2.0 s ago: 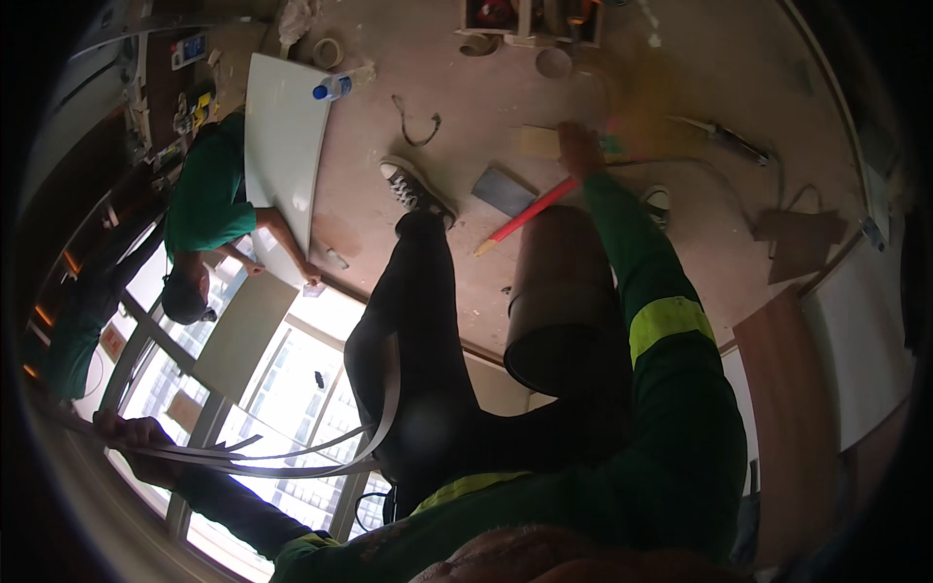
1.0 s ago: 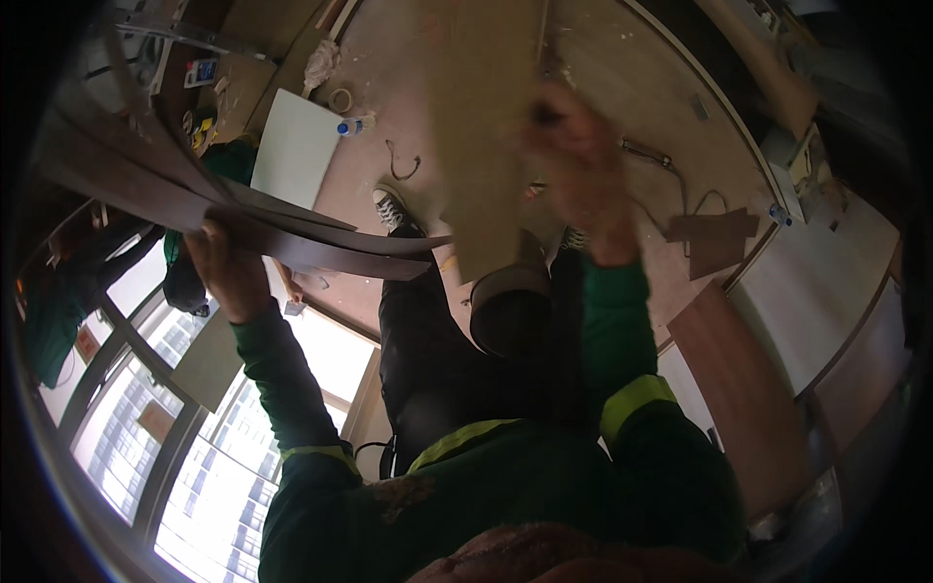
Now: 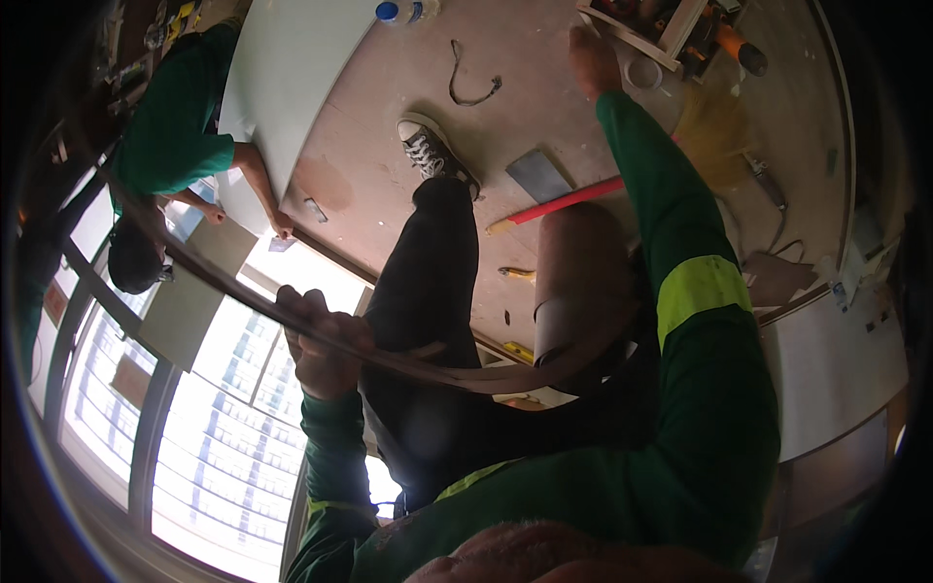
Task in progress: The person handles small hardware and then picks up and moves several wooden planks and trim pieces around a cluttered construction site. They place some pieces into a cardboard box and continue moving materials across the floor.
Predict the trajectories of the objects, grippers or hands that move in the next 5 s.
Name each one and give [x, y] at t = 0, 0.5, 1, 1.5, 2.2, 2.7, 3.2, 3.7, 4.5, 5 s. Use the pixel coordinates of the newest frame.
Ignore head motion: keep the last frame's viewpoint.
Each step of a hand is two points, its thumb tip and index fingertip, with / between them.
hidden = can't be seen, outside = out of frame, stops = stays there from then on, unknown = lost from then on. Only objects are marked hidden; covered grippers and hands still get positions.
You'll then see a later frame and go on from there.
bundle of long brown laminate strips: [313, 335] [212, 261] [61, 274] hidden hidden hidden hidden hidden hidden hidden
short light wood veneer piece: [306, 328] [301, 340] [192, 421] [79, 426] hidden hidden hidden hidden hidden hidden
small roll of tape: [586, 26] [569, 108] hidden hidden hidden hidden hidden hidden hidden hidden
left hand: [313, 336]/[299, 304] [319, 360]/[312, 320] [207, 464]/[191, 385] [95, 465]/[78, 405] unknown
right hand: [576, 45]/[575, 37] [569, 93]/[586, 89] [174, 483]/[161, 453] [232, 523]/[215, 477] [779, 335]/[768, 330] [820, 306]/[817, 304] unknown

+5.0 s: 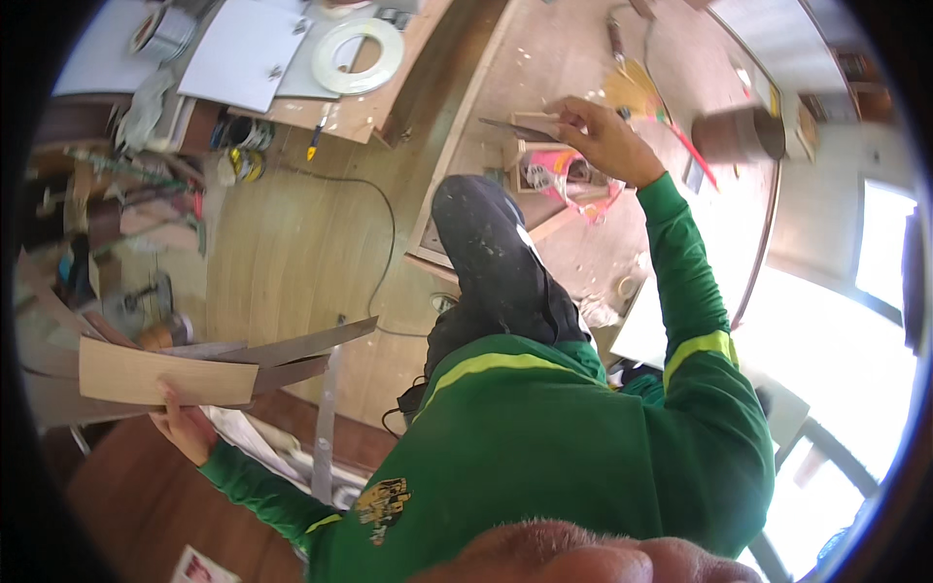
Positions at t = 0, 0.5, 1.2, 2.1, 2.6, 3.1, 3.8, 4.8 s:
bundle of long brown laminate strips: [146, 350] [157, 439] [246, 511] [160, 466] [95, 363] [60, 266] [59, 188] [46, 179]
short light wood veneer piece: [165, 379] [223, 431] [298, 494] [196, 442] [121, 339] [81, 266] [73, 203] [57, 213]
small roll of tape: hidden hidden hidden hidden hidden [89, 293] [88, 265] hidden
left hand: [166, 388]/[157, 377] [233, 439]/[218, 428] [311, 497]/[297, 490] [204, 444]/[201, 442] [118, 337]/[119, 336] [84, 293]/[88, 278] [87, 267]/[91, 261] [70, 194]/[71, 187]
right hand: [563, 139]/[560, 128] outside/[395, 578] [421, 341]/[415, 307] [219, 372]/[191, 343] [136, 332]/[134, 321] [94, 281]/[91, 270] [79, 222]/[79, 211] [62, 235]/[62, 223]

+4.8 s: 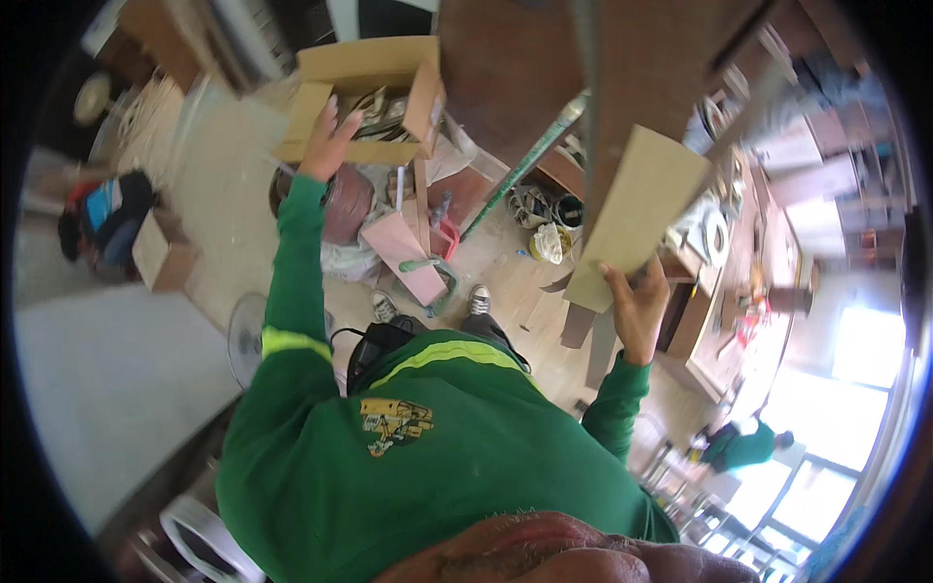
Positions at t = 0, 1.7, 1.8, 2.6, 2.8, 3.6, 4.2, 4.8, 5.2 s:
bundle of long brown laminate strips: [656, 117] [326, 175] [318, 168] [553, 240] [574, 251] [324, 73] [267, 53] outside outside
short light wood veneer piece: [637, 214] [410, 219] [401, 215] [436, 213] [441, 231] [291, 145] [273, 124] [326, 17] [352, 58]
left hand: [351, 120]/[330, 103] [431, 216]/[446, 198] [420, 208]/[438, 192] [385, 194]/[414, 179] [380, 210]/[411, 192] [290, 149]/[305, 139] [252, 148]/[282, 123] [259, 50]/[313, 20] [339, 73]/[359, 61]
right hand: [606, 262]/[619, 241] [479, 259]/[479, 211] [470, 278]/[468, 234] [532, 254]/[552, 223] [522, 263]/[531, 235] [268, 136]/[286, 126] [276, 91]/[303, 44] outside [365, 38]/[395, 14]

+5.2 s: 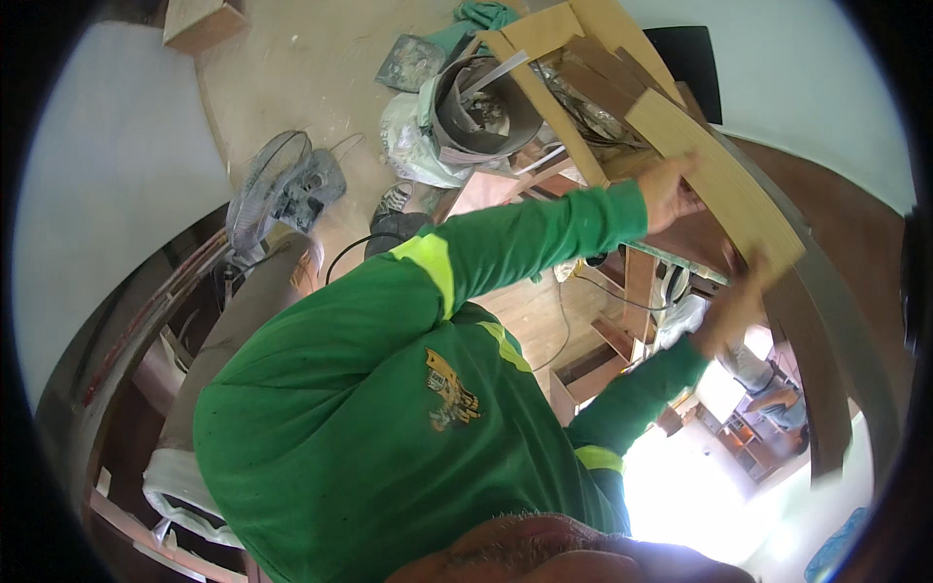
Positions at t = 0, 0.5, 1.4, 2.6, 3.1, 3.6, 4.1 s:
bundle of long brown laminate strips: [787, 270] [692, 206] [686, 231] [787, 368] [806, 409] [745, 346] [722, 265]
short light wood veneer piece: [720, 179] [627, 144] [635, 174] [758, 291] [798, 376] [765, 382] [751, 317]
open cardboard box: [595, 87] [595, 87] [603, 88] [711, 202] [691, 173] [624, 14] outside
left hand: [691, 148]/[703, 156] [624, 135]/[628, 139] [552, 79]/[538, 84] [667, 128]/[670, 124] [697, 52]/[703, 46] outside outside
right hand: [761, 249]/[773, 244] [663, 188]/[674, 184] [652, 215]/[663, 216] [771, 366]/[780, 361] [775, 426]/[780, 418] [742, 472]/[751, 455] [743, 451]/[749, 436]

